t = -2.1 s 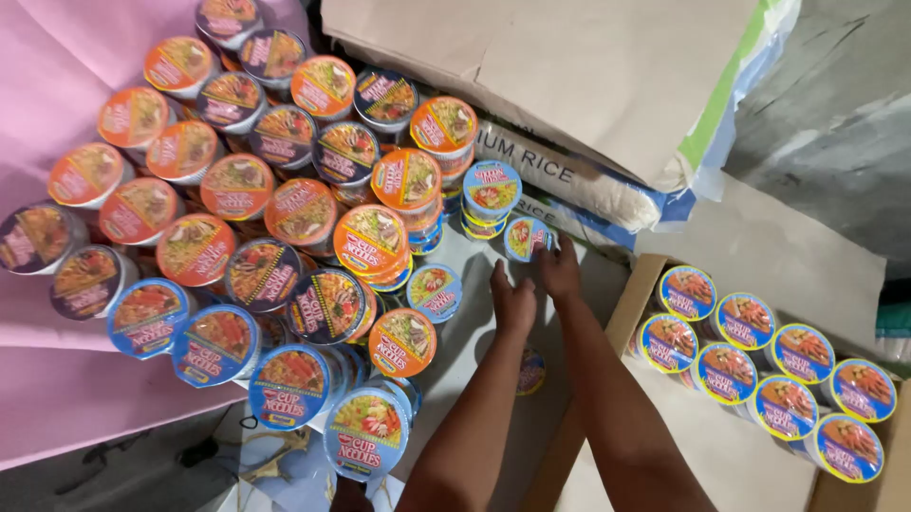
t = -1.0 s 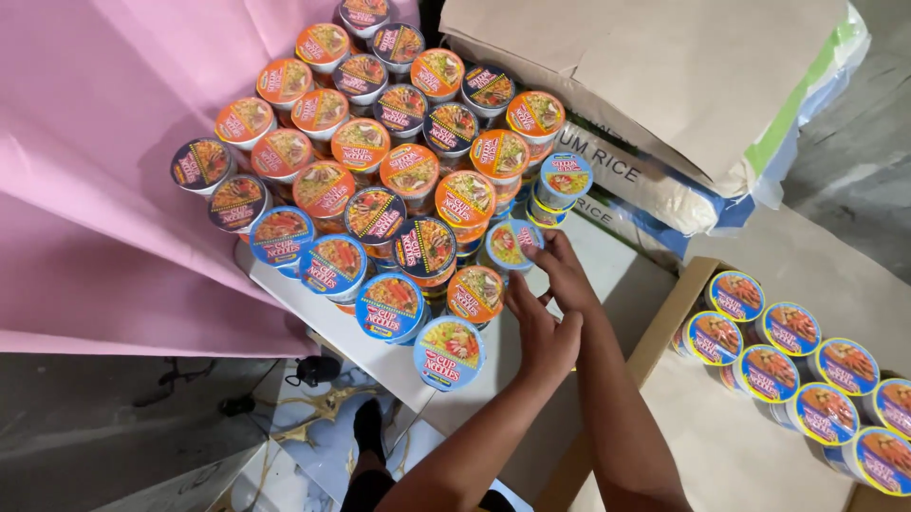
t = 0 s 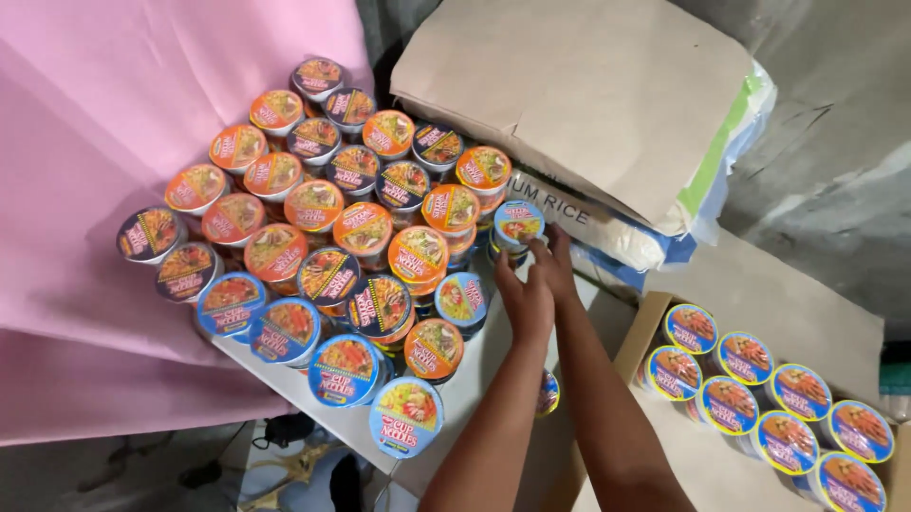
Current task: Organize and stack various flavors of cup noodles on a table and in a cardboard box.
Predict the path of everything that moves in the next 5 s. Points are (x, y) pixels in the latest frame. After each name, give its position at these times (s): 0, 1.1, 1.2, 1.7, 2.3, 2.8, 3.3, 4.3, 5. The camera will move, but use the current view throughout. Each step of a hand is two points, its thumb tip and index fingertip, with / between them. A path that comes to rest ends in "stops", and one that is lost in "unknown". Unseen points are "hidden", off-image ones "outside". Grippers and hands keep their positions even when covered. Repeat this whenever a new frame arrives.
light blue seafood noodle cup: (518, 225) (478, 288) (480, 288) (463, 316) stops
stacked yellow-rimmed blue noodle cups: (505, 252) (505, 252) (505, 252) (505, 252) (508, 241) (558, 343) outside outside outside
yellow-rimmed blue noodle cup: (547, 393) (547, 393) (547, 393) (547, 393) (532, 389) (507, 404) (510, 478) outside outside
left hand: (537, 262)/(506, 248) (542, 349)/(483, 310) (543, 351)/(482, 312) (536, 364)/(525, 342) (540, 391)/(521, 369) (511, 398)/(503, 388) (508, 481)/(509, 460) outside outside
right hand: (531, 236)/(551, 220) (479, 324)/(494, 270) (481, 321)/(500, 266) (540, 247)/(546, 253) (508, 244)/(501, 252) (555, 340)/(547, 333) outside/(584, 502) outside outside

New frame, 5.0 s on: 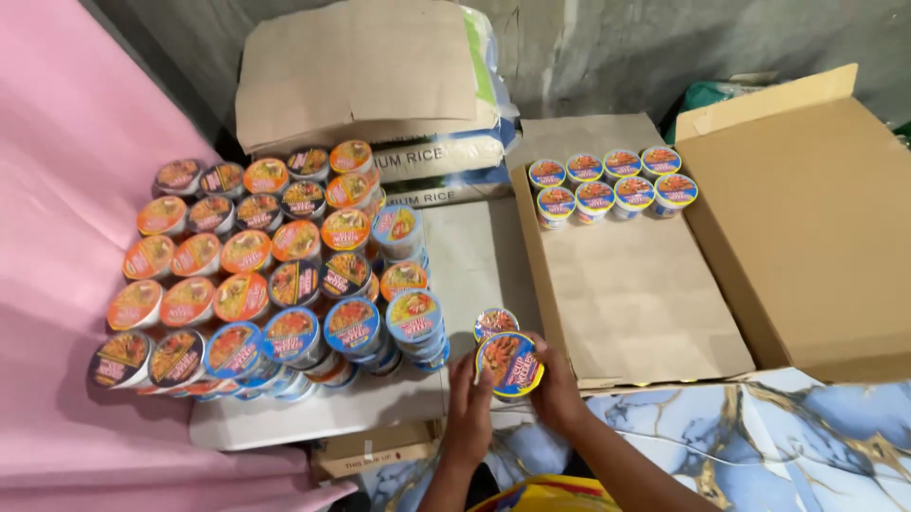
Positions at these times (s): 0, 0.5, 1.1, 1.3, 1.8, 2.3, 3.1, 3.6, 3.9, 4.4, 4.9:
yellow-rimmed blue noodle cup: (508, 364) (616, 259) (708, 229) (701, 223) (702, 222) (715, 226) (702, 207) (706, 199) stops
left hand: (486, 370)/(486, 350) (570, 255)/(584, 247) (659, 218)/(672, 222) (655, 211)/(669, 217) (677, 218)/(677, 216) (703, 230)/(688, 223) (691, 213)/(684, 203) (699, 206)/(695, 195) (695, 207)/(687, 199) (694, 206)/(686, 196) (691, 210)/(681, 202)
right hand: (537, 346)/(508, 336) (635, 291)/(628, 238) (726, 238)/(722, 210) (705, 247)/(722, 202) (702, 247)/(719, 205) (717, 249)/(731, 213) (710, 228)/(726, 194) stops

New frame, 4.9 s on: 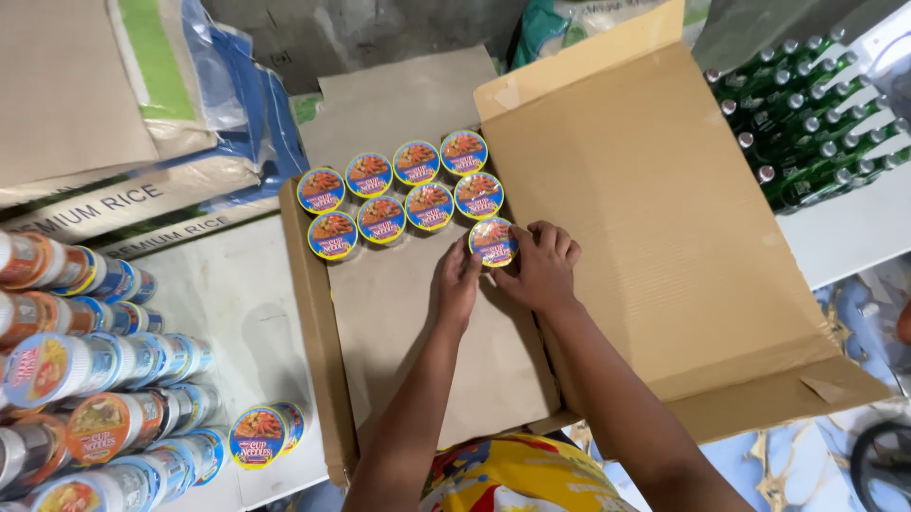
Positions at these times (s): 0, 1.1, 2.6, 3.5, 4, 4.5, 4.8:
stacked yellow-rimmed blue noodle cups: (260, 435) (260, 435) (144, 482) (238, 407) (378, 341) (440, 302) (436, 293)
left hand: (479, 253)/(477, 233) (199, 478)/(157, 468) outside/(112, 464) (169, 436)/(203, 383) (330, 346)/(364, 316) (409, 300)/(422, 287) (424, 300)/(415, 280)
right hand: (497, 272)/(517, 226) (238, 462)/(251, 402) outside/(113, 456) (214, 483)/(215, 376) (363, 404)/(375, 306) (432, 351)/(448, 266) (433, 338)/(446, 255)

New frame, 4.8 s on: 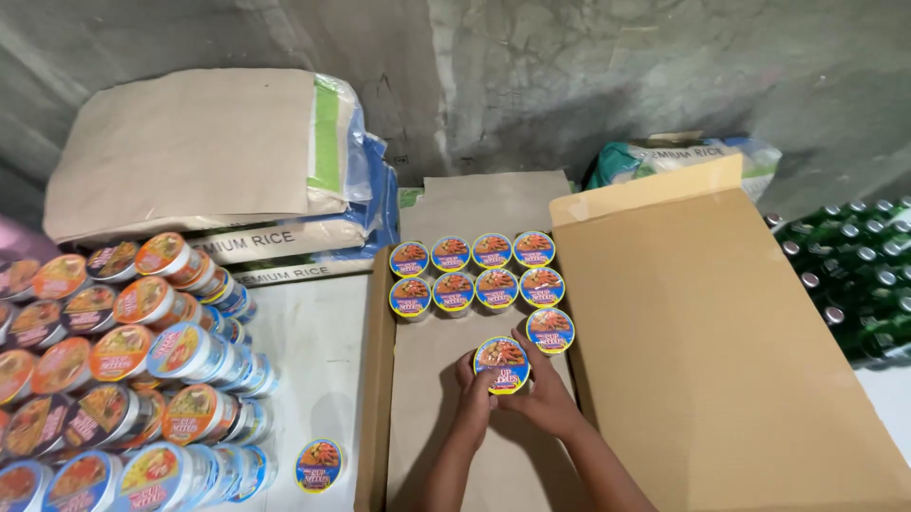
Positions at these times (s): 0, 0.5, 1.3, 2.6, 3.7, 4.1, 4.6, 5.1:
stacked yellow-rimmed blue noodle cups: (501, 366) (503, 357) (512, 335) (512, 333) (503, 341) stops
left hand: (489, 370)/(481, 352) (493, 356)/(489, 346) (501, 342)/(491, 329) (500, 339)/(492, 328) (470, 323)/(476, 325) (472, 390)/(466, 374) (370, 467)/(349, 456) (249, 505)/(234, 485)
right hand: (497, 404)/(516, 332) (491, 378)/(511, 354) (499, 355)/(517, 336) (500, 353)/(519, 334) (502, 362)/(531, 337) (496, 393)/(487, 391) (399, 444)/(390, 442) (273, 478)/(284, 460)

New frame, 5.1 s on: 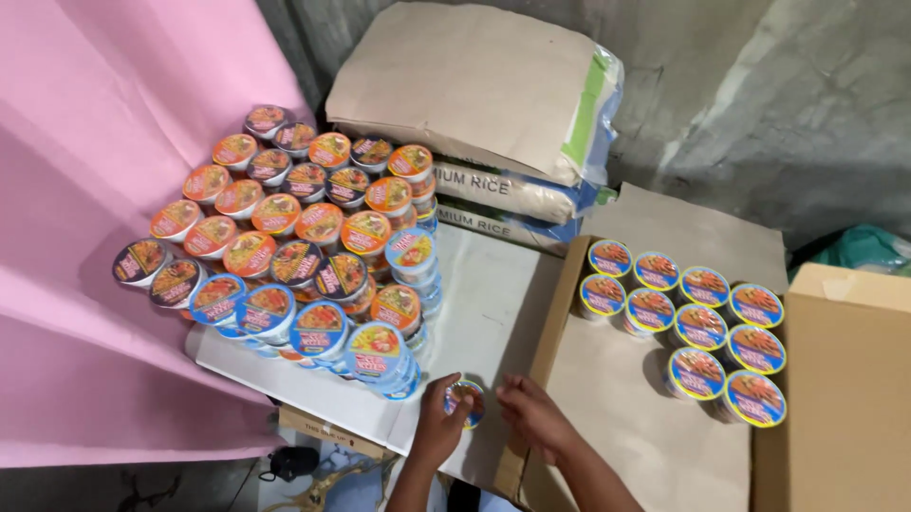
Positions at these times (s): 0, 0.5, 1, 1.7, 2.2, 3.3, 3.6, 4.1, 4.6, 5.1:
yellow-rimmed blue noodle cup: (464, 404) (475, 404) (465, 389) (516, 368) (580, 389) (645, 415) (649, 409) (680, 400) stops
left hand: (468, 398)/(457, 376) (458, 388)/(445, 369) (450, 379)/(446, 365) (498, 359)/(502, 343) (588, 383)/(585, 357) (660, 426)/(644, 409) (669, 419)/(653, 400) (684, 406)/(670, 387) stops
right hand: (502, 389)/(499, 378) (470, 389)/(492, 384) (470, 383)/(469, 376) (506, 400)/(546, 348) (590, 425)/(638, 377) (691, 456)/(722, 420) (678, 444)/(708, 415) (696, 422)/(717, 407) (686, 417)/(705, 410) (680, 416)/(694, 407)

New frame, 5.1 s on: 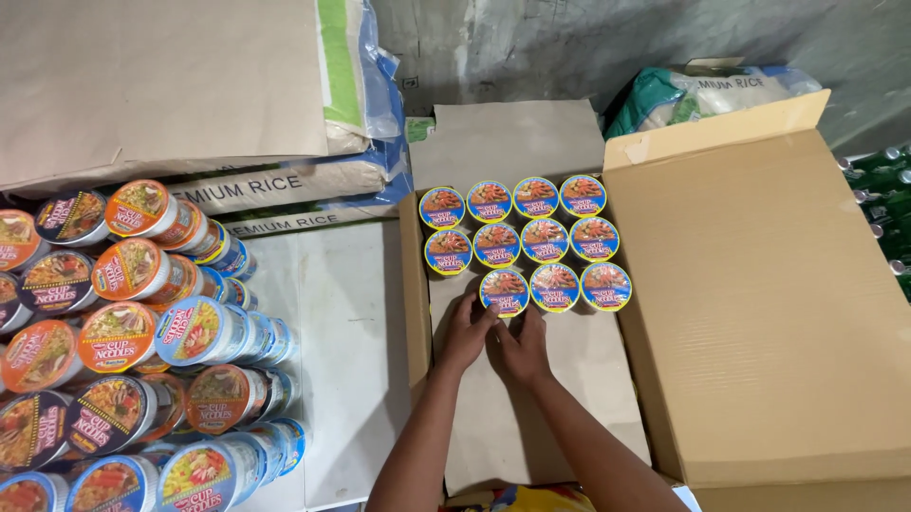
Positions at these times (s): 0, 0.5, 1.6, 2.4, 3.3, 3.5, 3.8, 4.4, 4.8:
yellow-rimmed blue noodle cup: (504, 293) (500, 290) (497, 298) (482, 273) stops
left hand: (496, 306)/(488, 293) (493, 305)/(489, 294) (487, 310)/(478, 305) (462, 374)/(450, 357) outside/(280, 506) outside outside (172, 504)/(197, 479) (202, 475)/(200, 449)
right hand: (496, 321)/(507, 306) (494, 322)/(507, 302) (492, 338)/(498, 318) (492, 372)/(501, 337) outside/(322, 468) outside/(273, 501) outside/(244, 508) (203, 503)/(215, 442) (199, 487)/(199, 459)

